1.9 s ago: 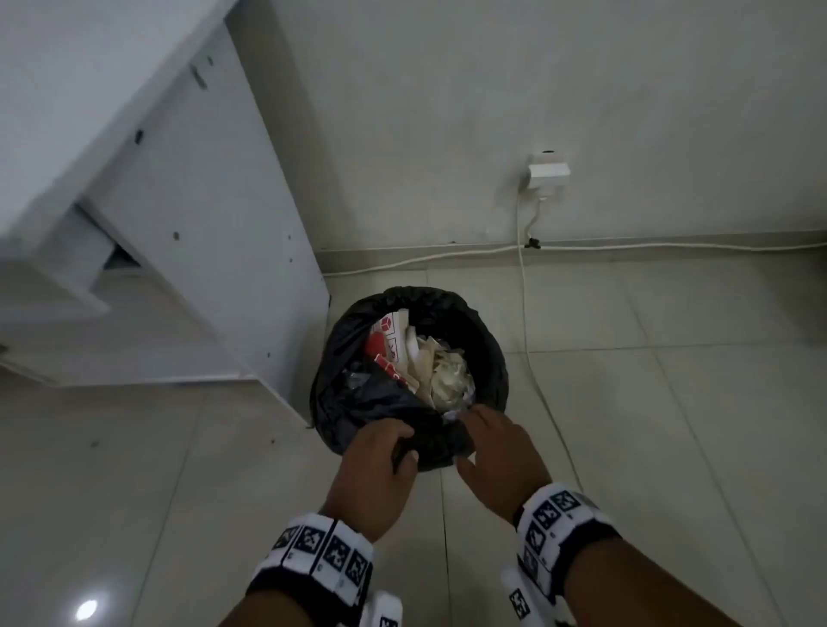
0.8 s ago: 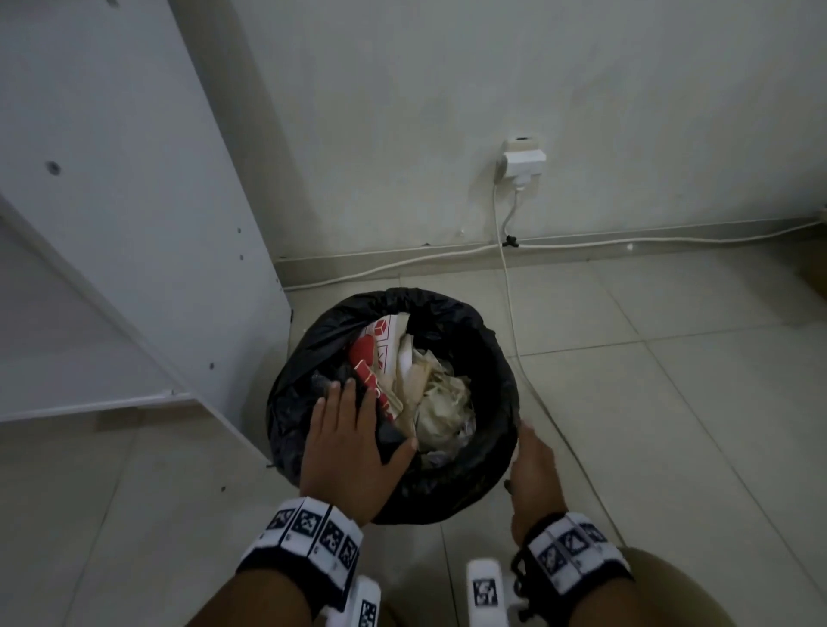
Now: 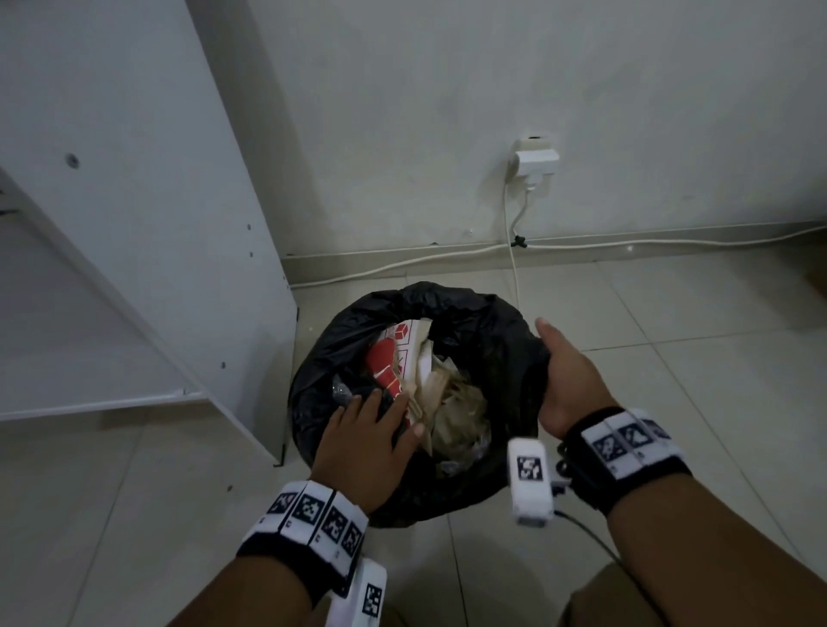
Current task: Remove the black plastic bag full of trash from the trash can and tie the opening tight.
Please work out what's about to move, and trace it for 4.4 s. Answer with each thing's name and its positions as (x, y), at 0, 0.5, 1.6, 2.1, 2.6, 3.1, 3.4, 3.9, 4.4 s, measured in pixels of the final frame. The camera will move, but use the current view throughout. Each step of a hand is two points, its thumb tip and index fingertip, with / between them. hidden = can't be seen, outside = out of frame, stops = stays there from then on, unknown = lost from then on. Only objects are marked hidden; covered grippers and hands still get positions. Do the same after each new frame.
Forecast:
black plastic trash bag: (419, 398) (399, 387) (399, 420) (422, 422) (409, 425) (403, 423) (411, 417) (420, 412) (428, 330)
left hand: (420, 430)/(407, 391) (425, 433)/(411, 392) (373, 374)/(374, 340) (368, 353)/(354, 362) (352, 348)/(345, 367) (377, 320)/(372, 330) (329, 356)/(328, 373) (363, 385)/(345, 417) (321, 295)/(336, 293)
right hand: (533, 320)/(499, 335) (468, 284)/(453, 310) (419, 398)/(413, 399) (502, 369)/(491, 363) (435, 320)/(433, 322) (389, 323)/(393, 321) (443, 305)/(450, 308) (388, 257)/(384, 259) (353, 403)/(371, 350)

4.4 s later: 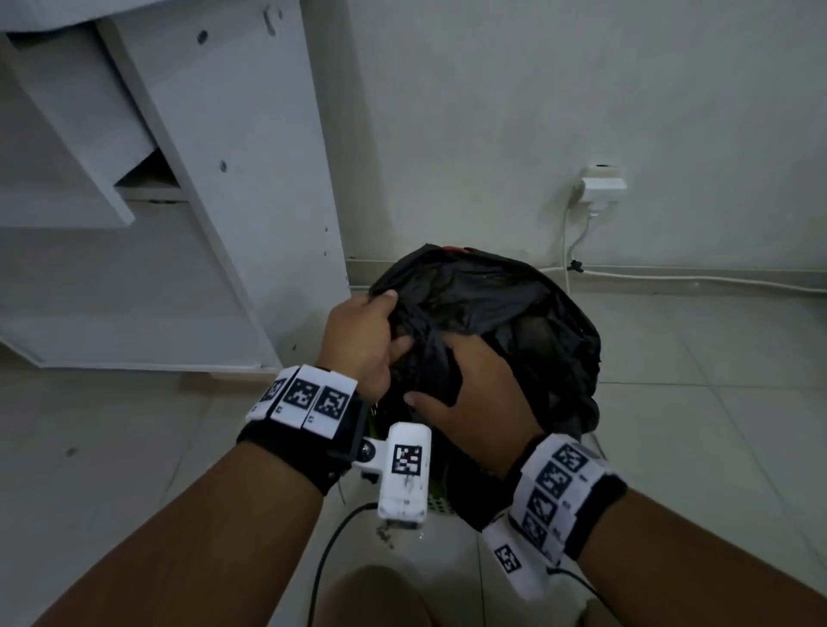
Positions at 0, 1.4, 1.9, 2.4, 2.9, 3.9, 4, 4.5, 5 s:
black plastic trash bag: (485, 336) (497, 398) (506, 401) (495, 400) (494, 401) (497, 413) (493, 418) (487, 410) (464, 350)
left hand: (394, 293)/(406, 293) (489, 341)/(478, 342) (496, 354)/(491, 288) (487, 331)/(467, 345) (479, 338)/(463, 349) (518, 342)/(503, 366) (505, 359)/(485, 377) (470, 382)/(466, 395) (505, 388)/(490, 401)
right hand: (411, 392)/(430, 347) (538, 353)/(523, 331) (554, 321)/(537, 326) (568, 352)/(563, 355) (546, 358)/(549, 363) (589, 276)/(585, 293) (555, 311)/(559, 325) (547, 382)/(557, 385) (511, 373)/(507, 400)

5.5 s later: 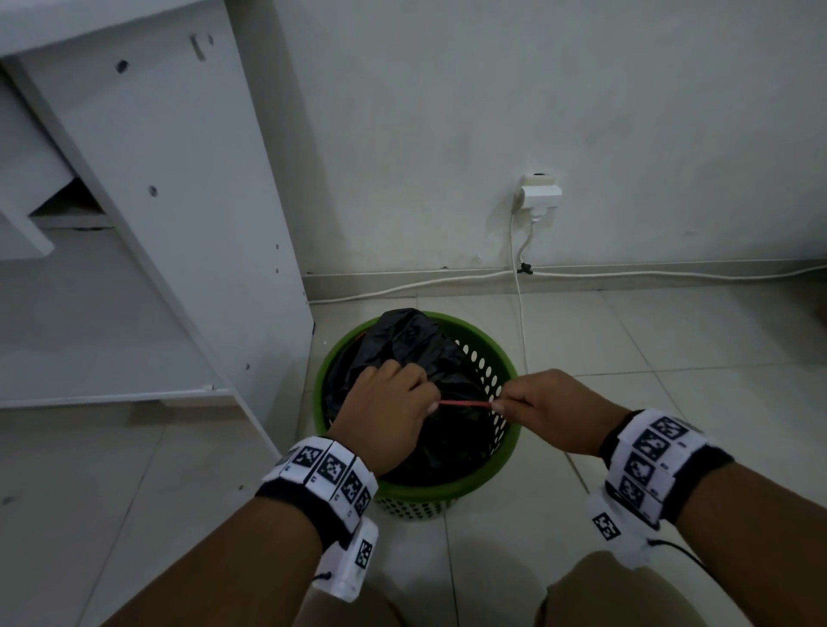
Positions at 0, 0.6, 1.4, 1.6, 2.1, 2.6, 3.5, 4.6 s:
black plastic trash bag: (437, 394) (416, 395) (396, 405) (399, 404) (377, 418) (382, 420) (414, 424) (424, 432)
left hand: (431, 401)/(425, 405) (357, 358)/(356, 379) (352, 335)/(370, 369) (355, 341)/(368, 355) (376, 336)/(383, 322) (327, 303)/(339, 305) (399, 372)/(383, 378) (416, 343)/(405, 374)
right hand: (494, 402)/(510, 419) (500, 399)/(523, 417) (412, 337)/(405, 334) (433, 349)/(427, 348) (356, 356)/(360, 303) (381, 353)/(365, 356) (406, 372)/(416, 371) (417, 370)/(415, 364)

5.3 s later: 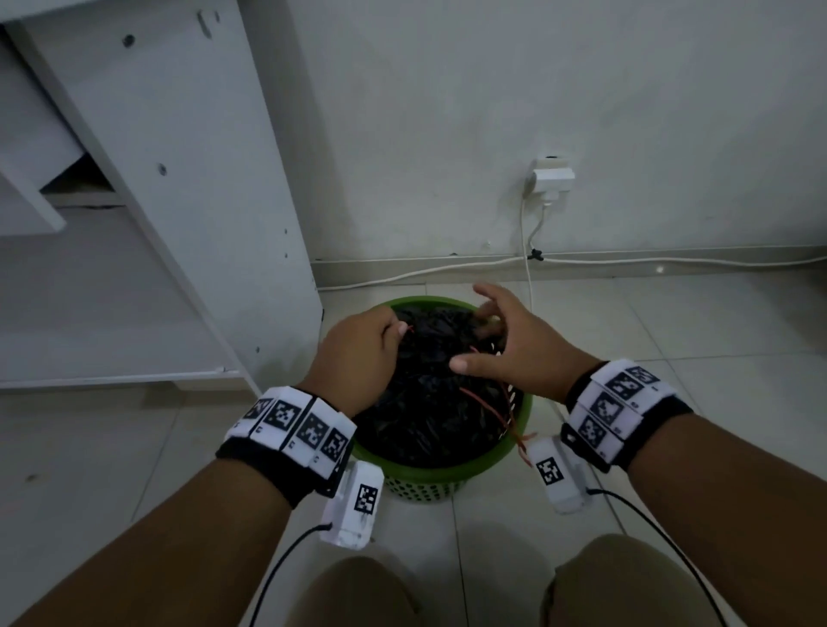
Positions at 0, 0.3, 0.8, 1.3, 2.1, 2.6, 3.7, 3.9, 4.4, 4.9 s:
black plastic trash bag: (430, 392) (434, 391) (434, 389) (433, 404) (447, 403) (444, 400) (440, 399) stops
left hand: (401, 320)/(392, 342) (402, 318)/(393, 340) (396, 308)/(382, 334) (433, 320)/(444, 346) (440, 348)/(445, 329) (435, 333)/(442, 340) (426, 314)/(431, 327) (428, 317)/(423, 336) (415, 349)/(399, 362) (414, 348)/(407, 360)
right hand: (451, 364)/(470, 289) (462, 380)/(473, 350) (468, 398)/(483, 396) (431, 346)/(433, 362) (434, 306)/(453, 338) (429, 315)/(450, 337) (448, 308)/(443, 334) (475, 276)/(456, 301) (474, 306)/(496, 338) (492, 275)/(472, 303)

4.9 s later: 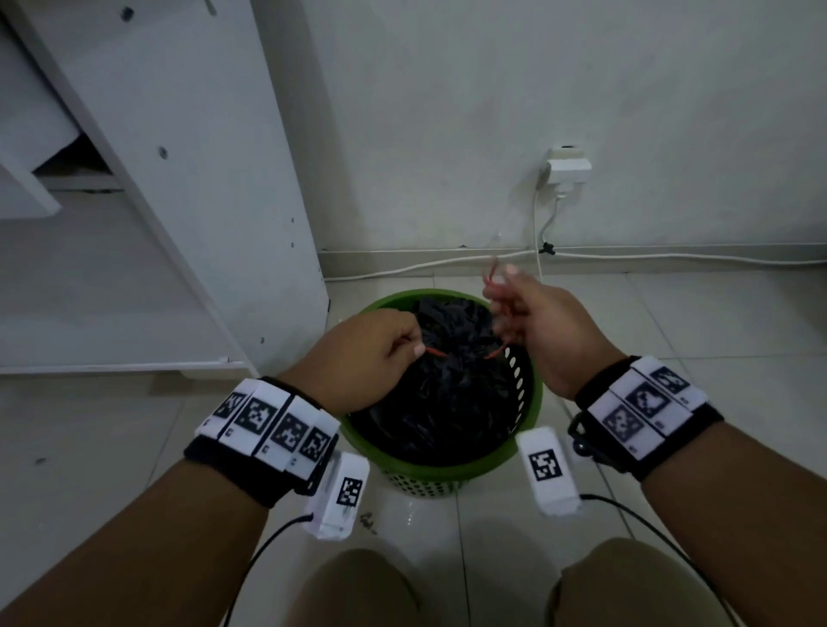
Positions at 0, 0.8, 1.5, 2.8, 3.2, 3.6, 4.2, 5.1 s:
black plastic trash bag: (446, 390) (432, 405) (441, 395) (432, 404) (438, 397) (448, 396) (429, 416) (409, 403)
left hand: (422, 342)/(414, 354) (433, 327)/(453, 326) (426, 325)/(432, 359) (420, 333)/(421, 351) (427, 350)/(418, 328) (428, 352)/(432, 352) (427, 345)/(442, 365) (393, 485)/(324, 391)
right hand: (506, 268)/(484, 297) (433, 369)/(449, 317) (445, 332)/(444, 333) (421, 365)/(437, 320) (456, 346)/(455, 351) (473, 327)/(464, 343) (411, 376)/(435, 321) (425, 339)/(430, 338)

